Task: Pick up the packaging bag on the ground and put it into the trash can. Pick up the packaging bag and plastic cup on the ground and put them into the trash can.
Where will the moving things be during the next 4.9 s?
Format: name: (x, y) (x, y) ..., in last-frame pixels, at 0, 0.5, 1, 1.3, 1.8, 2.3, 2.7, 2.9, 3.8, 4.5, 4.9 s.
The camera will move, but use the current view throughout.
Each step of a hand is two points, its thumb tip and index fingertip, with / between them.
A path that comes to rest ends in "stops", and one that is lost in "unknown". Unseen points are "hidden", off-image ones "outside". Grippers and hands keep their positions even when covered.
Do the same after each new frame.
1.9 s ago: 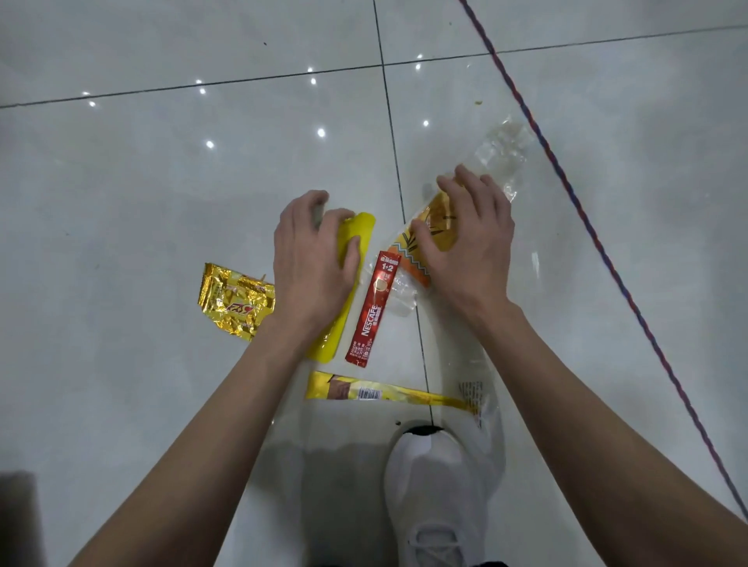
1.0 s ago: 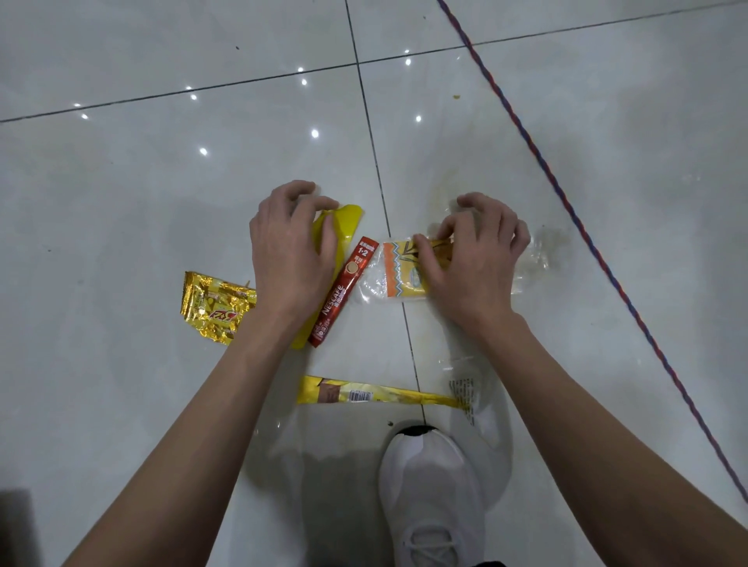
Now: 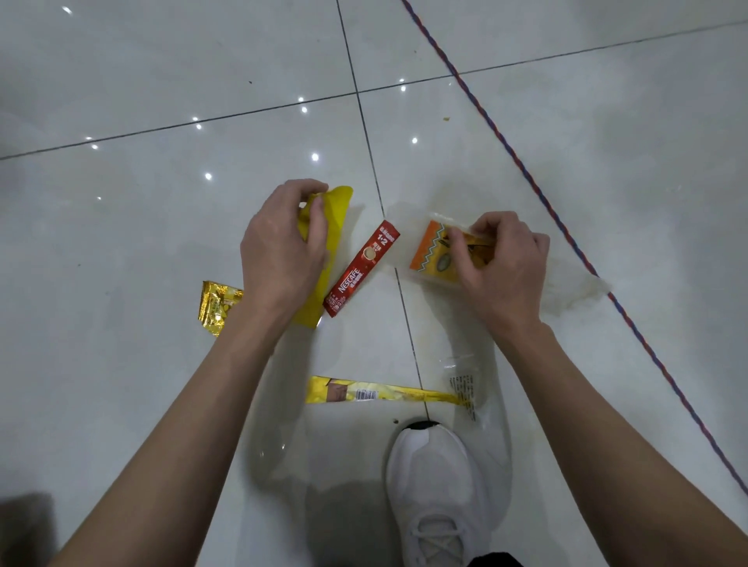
flat yellow packaging bag: (324, 251) (279, 240) hidden hidden hidden outside outside stops
clear bag with orange label: (479, 257) (648, 200) hidden hidden hidden hidden outside outside stops
left hand: (317, 196)/(319, 184) outside unknown
right hand: (457, 228)/(479, 229) outside unknown

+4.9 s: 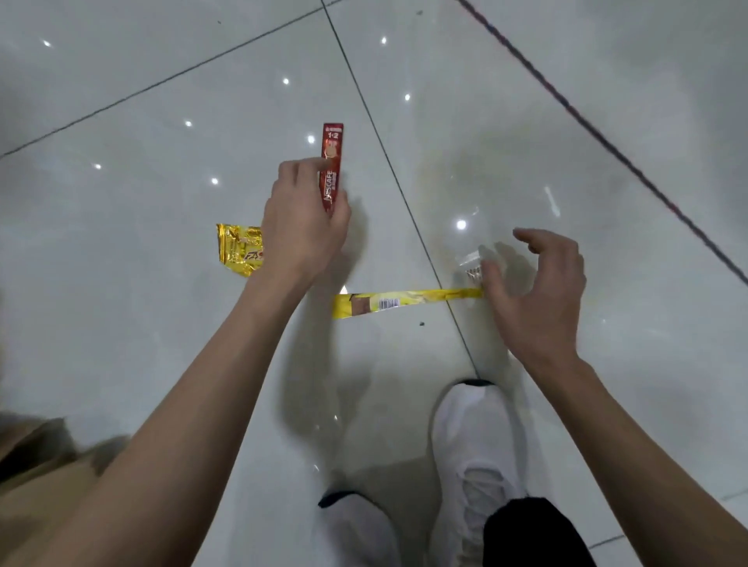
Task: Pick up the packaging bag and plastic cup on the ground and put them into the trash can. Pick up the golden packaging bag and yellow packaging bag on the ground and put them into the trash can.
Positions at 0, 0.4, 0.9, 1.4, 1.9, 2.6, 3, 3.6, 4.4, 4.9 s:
red Nescafe sachet: (331, 166) (335, 163) (356, 160) (356, 58) hidden hidden hidden hidden hidden hidden
clear plastic cup: (476, 269) (476, 272) (473, 271) (633, 196) hidden hidden hidden hidden hidden hidden
left hand: (343, 189)/(325, 163) (345, 189)/(328, 160) (354, 190)/(346, 164) (344, 83)/(346, 34) unknown
right hand: (487, 262)/(516, 237) (454, 278)/(489, 246) (456, 274)/(479, 247) (589, 182)/(664, 125) unknown

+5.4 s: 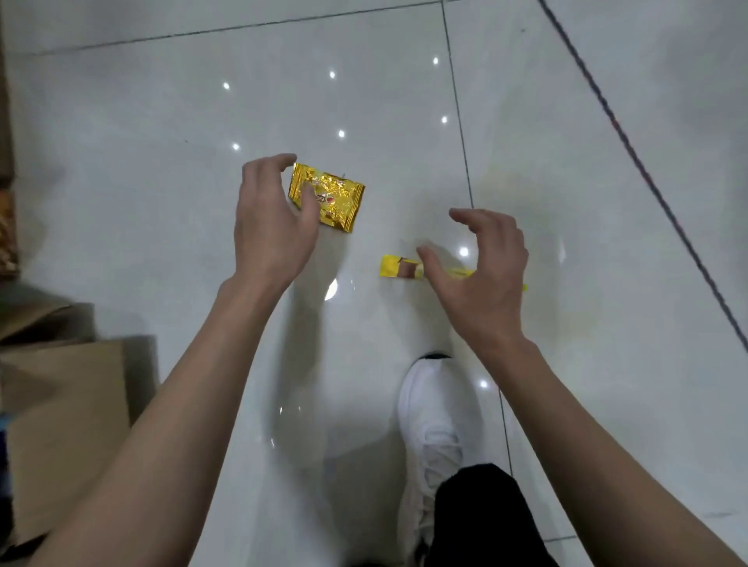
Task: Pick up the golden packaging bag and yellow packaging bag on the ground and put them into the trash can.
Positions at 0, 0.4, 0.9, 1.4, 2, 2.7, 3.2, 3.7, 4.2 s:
golden foil wrapper: (326, 196) (329, 193) (337, 202) (327, 193) (172, 66) hidden hidden hidden hidden
long narrow yellow wrapper: (450, 274) (445, 275) (446, 281) (447, 264) (649, 240) hidden hidden hidden hidden
left hand: (306, 187)/(290, 158) (352, 207)/(327, 173) (358, 219)/(339, 187) (348, 215)/(328, 181) (234, 125)/(157, 13) unknown
right hand: (426, 249)/(453, 220) (392, 276)/(411, 250) (396, 277)/(408, 262) (404, 256)/(419, 239) (556, 207)/(603, 166) unknown

